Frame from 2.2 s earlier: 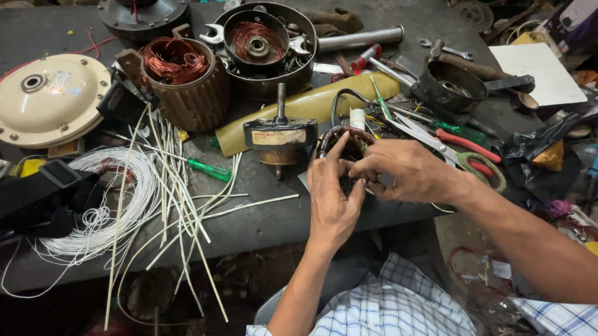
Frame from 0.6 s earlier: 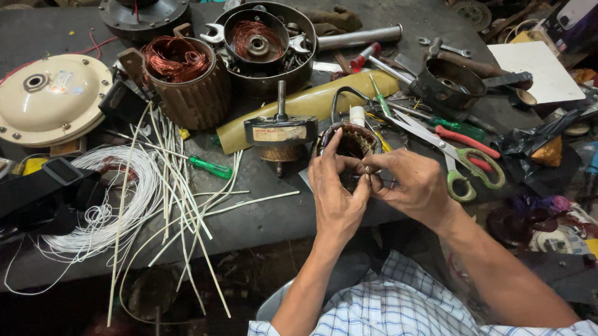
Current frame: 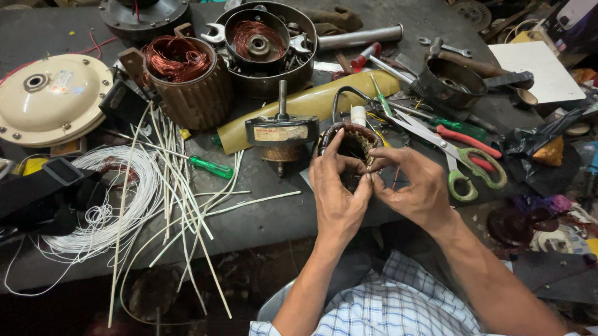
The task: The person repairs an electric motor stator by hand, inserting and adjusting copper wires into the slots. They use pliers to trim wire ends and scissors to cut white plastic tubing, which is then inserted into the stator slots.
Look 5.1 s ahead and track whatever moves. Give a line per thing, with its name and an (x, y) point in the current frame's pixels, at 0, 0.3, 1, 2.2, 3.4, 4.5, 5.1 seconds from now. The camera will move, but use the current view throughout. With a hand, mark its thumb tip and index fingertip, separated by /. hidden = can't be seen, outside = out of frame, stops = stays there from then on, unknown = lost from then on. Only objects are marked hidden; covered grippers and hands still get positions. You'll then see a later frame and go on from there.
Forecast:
right hand: (372, 175)/(375, 151) (370, 173)/(373, 159) (367, 175)/(379, 163) (380, 177)/(389, 152) (372, 175)/(381, 163) (376, 180)/(379, 154) (377, 185)/(372, 170)

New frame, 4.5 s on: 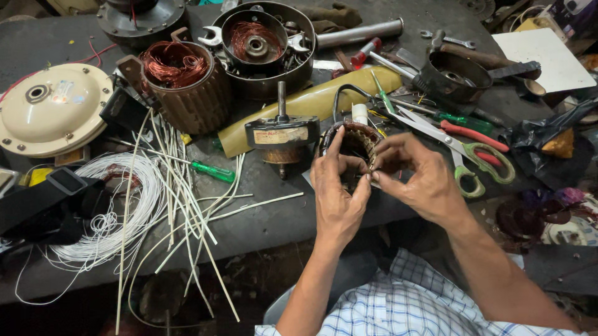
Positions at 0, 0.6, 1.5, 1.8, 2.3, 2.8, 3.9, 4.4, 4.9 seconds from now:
round motor stator with copper windings: (351, 155) (351, 156) (351, 154) (351, 153) (361, 154) (369, 156) stops
left hand: (368, 179)/(339, 130) (367, 180)/(342, 130) (367, 178)/(339, 129) (367, 176)/(339, 131) (373, 176)/(349, 130) (375, 176)/(355, 127) stops
right hand: (377, 178)/(379, 151) (377, 183)/(372, 168) (379, 165)/(372, 159) (386, 175)/(374, 159) (395, 186)/(379, 177) (388, 183)/(385, 178) (389, 184)/(386, 174) (392, 182)/(388, 173) (388, 184)/(391, 177)

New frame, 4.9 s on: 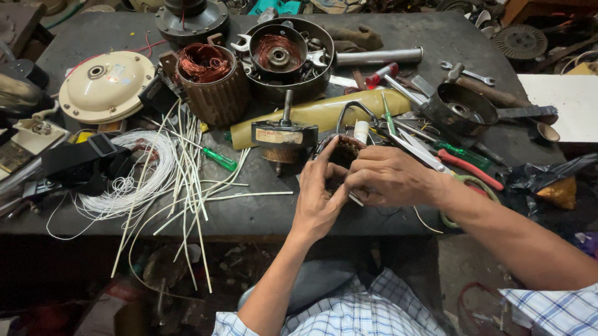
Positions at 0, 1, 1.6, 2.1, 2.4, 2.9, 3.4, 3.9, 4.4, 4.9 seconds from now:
round motor stator with copper windings: (343, 165) (334, 162) (326, 162) stops
left hand: (349, 185)/(334, 139) (342, 187)/(322, 137) (338, 185)/(318, 137) (339, 185)/(319, 136) (337, 183)/(318, 136) (337, 185)/(318, 136) stops
right hand: (354, 192)/(351, 184) (349, 185)/(357, 161) (348, 183)/(354, 160) (347, 184)/(358, 148) (344, 180)/(350, 152) (354, 187)/(360, 148) (348, 189)/(341, 162) (345, 191)/(335, 156) (344, 194)/(327, 157) (347, 196)/(332, 159)

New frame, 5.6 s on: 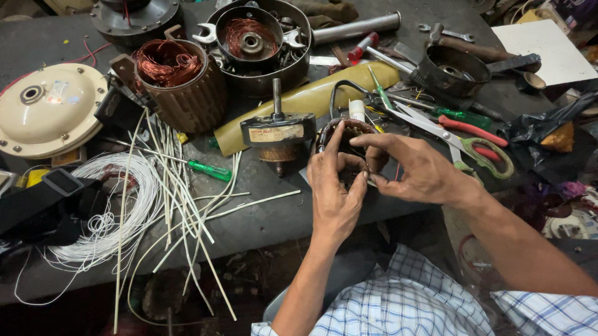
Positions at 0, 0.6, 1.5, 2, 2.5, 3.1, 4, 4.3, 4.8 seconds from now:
right hand: (374, 180)/(355, 140) (375, 186)/(348, 155) (373, 184)/(344, 161) (373, 185)/(344, 158) (372, 181)/(361, 148) (377, 183)/(375, 152) (376, 178)/(378, 162) (375, 180)/(370, 163) (375, 182)/(367, 170)

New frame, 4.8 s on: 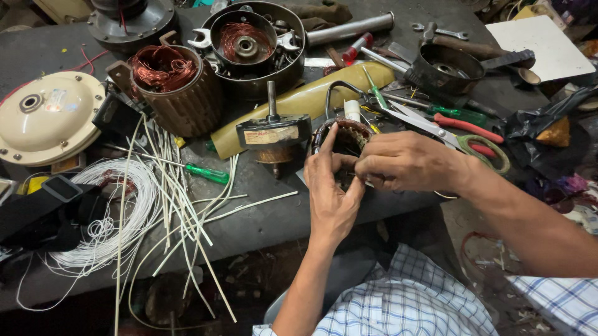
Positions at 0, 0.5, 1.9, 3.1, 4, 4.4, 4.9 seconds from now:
right hand: (371, 183)/(363, 171) (372, 182)/(363, 165) (369, 181)/(369, 161) (383, 179)/(383, 155) (364, 175)/(364, 160) (363, 173)/(367, 160) (367, 173)/(368, 156)

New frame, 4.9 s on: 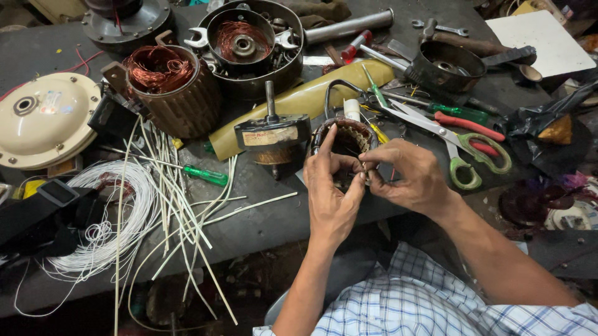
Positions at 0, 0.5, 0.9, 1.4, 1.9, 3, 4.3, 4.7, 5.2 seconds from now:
right hand: (368, 172)/(369, 155) (381, 170)/(380, 147) (370, 178)/(362, 163) (372, 179)/(361, 163) (370, 182)/(362, 166) (370, 181)/(360, 164) (373, 175)/(372, 164) (385, 169)/(382, 155) (374, 174)/(378, 161)

